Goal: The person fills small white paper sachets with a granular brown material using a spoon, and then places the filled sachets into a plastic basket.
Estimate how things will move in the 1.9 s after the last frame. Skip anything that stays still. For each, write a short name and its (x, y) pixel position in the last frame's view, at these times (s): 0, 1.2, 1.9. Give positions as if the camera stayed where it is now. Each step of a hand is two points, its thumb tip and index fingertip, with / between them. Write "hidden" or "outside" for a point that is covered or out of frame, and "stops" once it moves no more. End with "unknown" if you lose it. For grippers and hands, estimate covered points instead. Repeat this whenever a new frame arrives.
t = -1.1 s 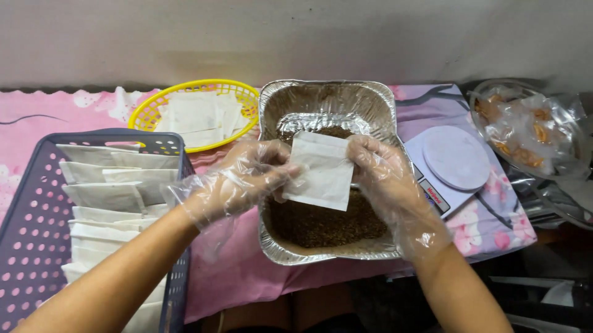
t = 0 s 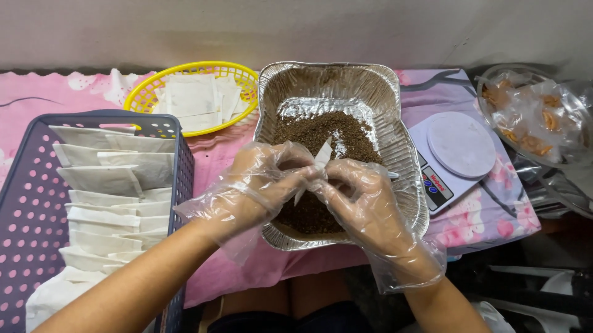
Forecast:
right hand: (312, 176)/(314, 189) (330, 174)/(318, 164) (332, 177)/(321, 170)

